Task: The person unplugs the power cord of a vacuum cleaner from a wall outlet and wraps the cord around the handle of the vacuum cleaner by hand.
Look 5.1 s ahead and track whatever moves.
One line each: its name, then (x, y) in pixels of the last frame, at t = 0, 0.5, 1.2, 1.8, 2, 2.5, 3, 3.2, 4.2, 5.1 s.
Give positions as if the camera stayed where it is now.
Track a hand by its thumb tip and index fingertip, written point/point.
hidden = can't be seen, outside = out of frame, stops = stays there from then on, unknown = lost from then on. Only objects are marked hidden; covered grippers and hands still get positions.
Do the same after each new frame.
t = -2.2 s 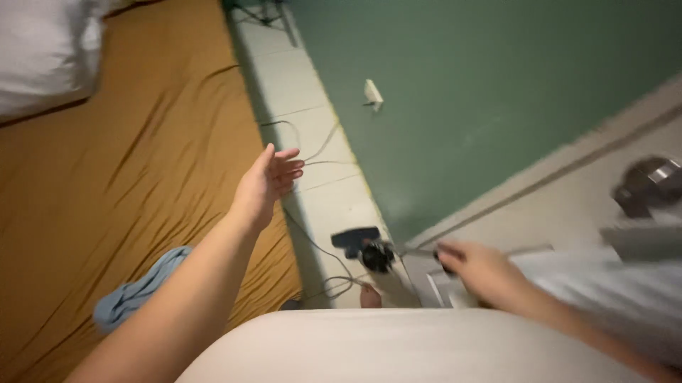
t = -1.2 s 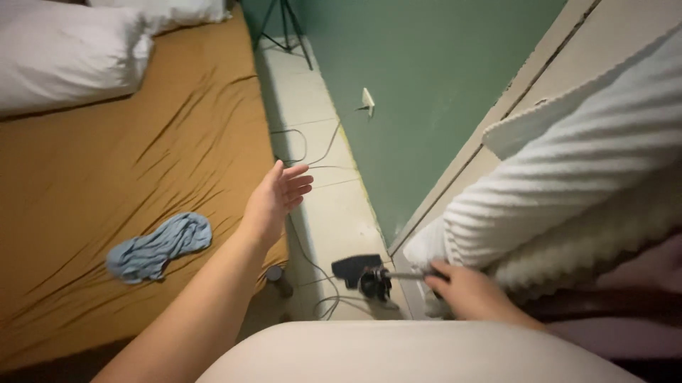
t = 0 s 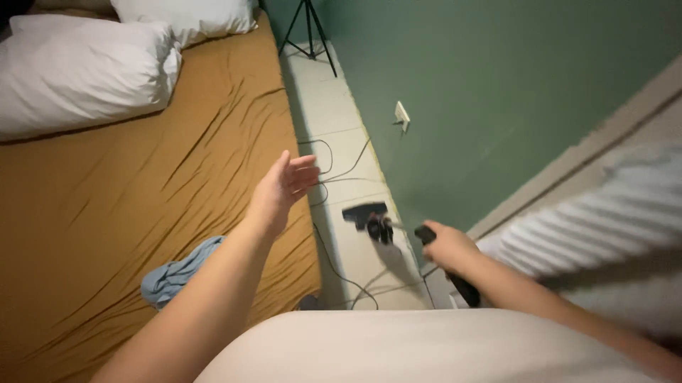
black stick vacuum cleaner: (382, 228) (355, 180) (348, 151) (350, 186) (340, 170) (338, 112) (360, 95) (366, 65) (361, 46) outside
left hand: (284, 153)/(314, 158) (246, 138)/(277, 144) (234, 121)/(263, 127) (240, 110)/(271, 115) (239, 105)/(270, 111) (241, 98)/(269, 105) (258, 70)/(283, 78) (268, 53)/(291, 62) (285, 7)/(305, 17) outside/(293, 1)
right hand: (430, 254)/(426, 224) (393, 190)/(401, 171) (382, 157)/(390, 147) (394, 133)/(390, 131) (403, 108)/(403, 104) (376, 99)/(382, 86) (388, 91)/(396, 78) (391, 67)/(399, 57) (390, 42)/(394, 33) outside

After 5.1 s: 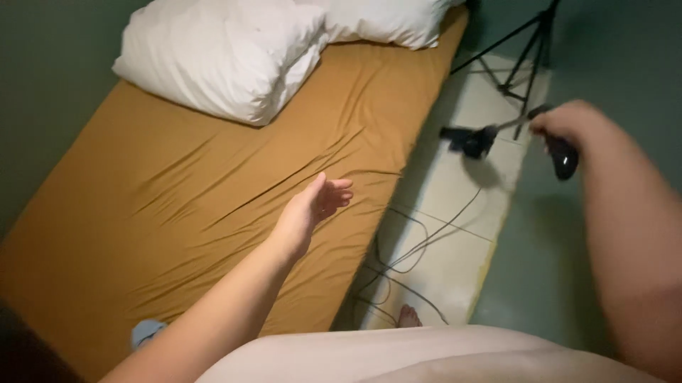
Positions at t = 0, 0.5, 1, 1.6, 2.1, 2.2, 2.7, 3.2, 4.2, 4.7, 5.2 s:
black stick vacuum cleaner: (481, 140) (467, 141) (444, 285) (446, 278) (430, 295) (439, 277) (430, 320) (433, 292) (435, 311) (430, 275) (439, 242)
left hand: (320, 176)/(349, 184) (338, 163)/(368, 171) (305, 210)/(348, 216) (286, 260)/(335, 267) (289, 253)/(334, 259) (294, 252)/(339, 259) (290, 248)/(338, 256) (300, 252)/(347, 260) (283, 258)/(330, 263) (276, 259)/(324, 263) (277, 259)/(323, 262)
right hand: (531, 130)/(540, 139) (516, 168)/(521, 169) (526, 314)/(542, 312) (512, 308)/(532, 288) (481, 304)/(491, 298) (485, 289)/(492, 283) (485, 357)/(502, 332) (494, 331)/(512, 304) (506, 350)/(514, 324) (472, 305)/(479, 273) (480, 280)/(487, 262)

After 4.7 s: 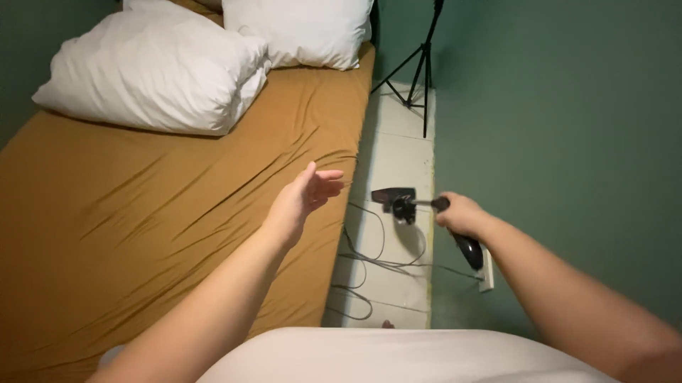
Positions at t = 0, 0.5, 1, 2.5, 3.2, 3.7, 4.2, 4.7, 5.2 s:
black stick vacuum cleaner: (406, 207) (407, 188) (412, 183) (404, 203) (398, 265) (405, 224) (402, 226) (410, 234) (397, 224)
left hand: (310, 166)/(340, 174) (310, 168)/(339, 175) (324, 166)/(353, 175) (323, 167)/(352, 178) (335, 159)/(364, 172) (374, 205)/(382, 201) (386, 206)/(393, 219) (402, 220)/(402, 223) (436, 213)/(442, 226)
right hand: (440, 217)/(439, 199) (441, 206)/(442, 196) (451, 193)/(448, 185) (436, 219)/(445, 202) (447, 275)/(446, 264) (437, 224)/(451, 223) (417, 239)/(428, 225) (431, 202)/(425, 226) (414, 214)/(416, 222)

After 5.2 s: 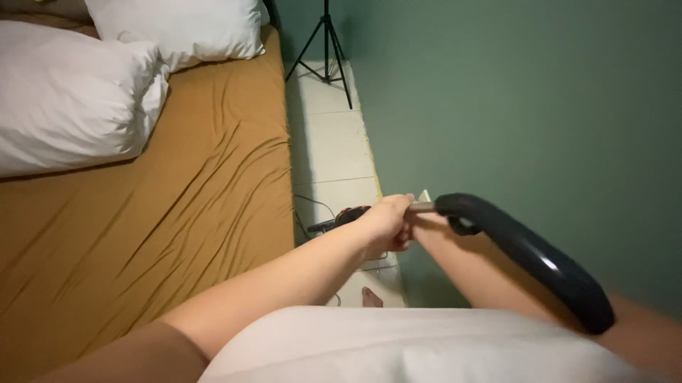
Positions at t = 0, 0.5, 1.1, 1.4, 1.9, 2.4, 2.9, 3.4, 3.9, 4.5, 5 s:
black stick vacuum cleaner: (368, 217) (378, 199) (373, 198) (378, 202) (388, 204) (381, 214) (355, 228) (341, 236) (334, 233) (336, 257) (346, 258)
gray power cord: (318, 203) (318, 203) (318, 203) (318, 203) (318, 203) (318, 203) (318, 203) (398, 228) (401, 169) (412, 209) (373, 231)
left hand: (405, 199)/(413, 212) (349, 203)/(357, 211) (346, 191)/(352, 194) (348, 203)/(358, 199) (348, 200)/(355, 202) (398, 209)/(403, 207) (382, 182)/(375, 192) (355, 184)/(349, 196) (344, 193)/(341, 200) (346, 222)/(333, 206) (366, 189)/(368, 181)
right hand: (383, 201)/(386, 210) (398, 190)/(405, 192) (405, 184)/(404, 189) (412, 194)/(431, 184) (420, 196)/(438, 187) (406, 186)/(424, 180) (410, 236)/(402, 224) (406, 227)/(415, 240) (457, 119)/(442, 136) (435, 96)/(420, 108) (375, 194)/(369, 204)

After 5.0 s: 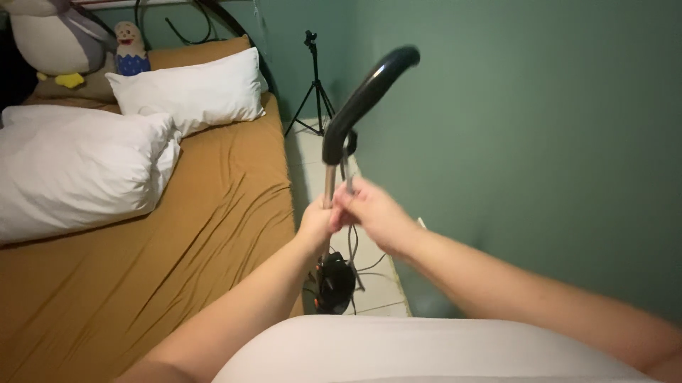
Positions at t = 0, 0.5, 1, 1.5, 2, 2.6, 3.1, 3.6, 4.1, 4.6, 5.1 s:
black stick vacuum cleaner: (332, 261) (319, 247) (310, 250) (316, 259) (322, 254) (318, 265) (321, 266) (324, 260) (309, 255) (312, 245) (313, 247)
gray power cord: (353, 234) (346, 235) (336, 228) (337, 233) (353, 213) (348, 223) (349, 236) (347, 238) (329, 222) (331, 216) (311, 227)
left hand: (342, 199)/(345, 194) (309, 156)/(311, 176) (326, 176)/(325, 187) (338, 190)/(335, 208) (339, 195)/(330, 199) (345, 199)/(326, 192) (332, 202)/(318, 194) (331, 191)/(304, 152) (302, 169)/(303, 159) (289, 152)/(288, 143) (290, 140)/(289, 135)
right hand: (340, 192)/(337, 202) (374, 313)/(370, 316) (358, 217)/(367, 215) (351, 193)/(350, 203) (398, 195)/(395, 194) (346, 140)/(342, 139) (333, 173)/(331, 165) (331, 179)/(335, 167) (338, 247)/(343, 240) (372, 249)/(371, 250) (385, 277)/(381, 280)

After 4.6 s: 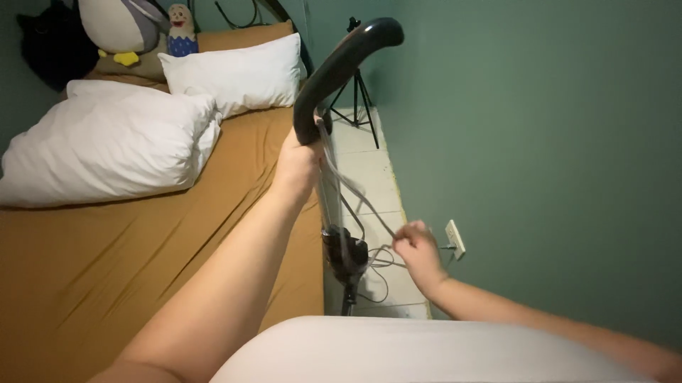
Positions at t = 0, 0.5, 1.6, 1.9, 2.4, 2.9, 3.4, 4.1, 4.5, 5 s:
black stick vacuum cleaner: (337, 234) (338, 237) (329, 253) (331, 248) (333, 257) (325, 253) (331, 252) (334, 244) (337, 236) (339, 256)
gray power cord: (358, 207) (336, 216) (342, 236) (341, 232) (371, 234) (345, 234) (347, 235) (334, 218) (328, 207) (335, 227)
left hand: (324, 139)/(325, 130) (328, 127)/(327, 122) (365, 177)/(362, 180) (352, 156)/(356, 159) (353, 177)/(309, 132) (334, 166)/(320, 155) (336, 175)/(340, 151) (317, 125)/(324, 131) (312, 97)/(320, 109) (355, 151)/(361, 137)
right hand: (395, 246)/(393, 246) (404, 276)/(399, 278) (377, 168)/(370, 163) (389, 227)/(379, 233) (378, 160)/(377, 166) (353, 201)/(354, 208) (361, 191)/(350, 178) (376, 260)/(371, 259) (414, 314)/(412, 317) (386, 192)/(392, 188)

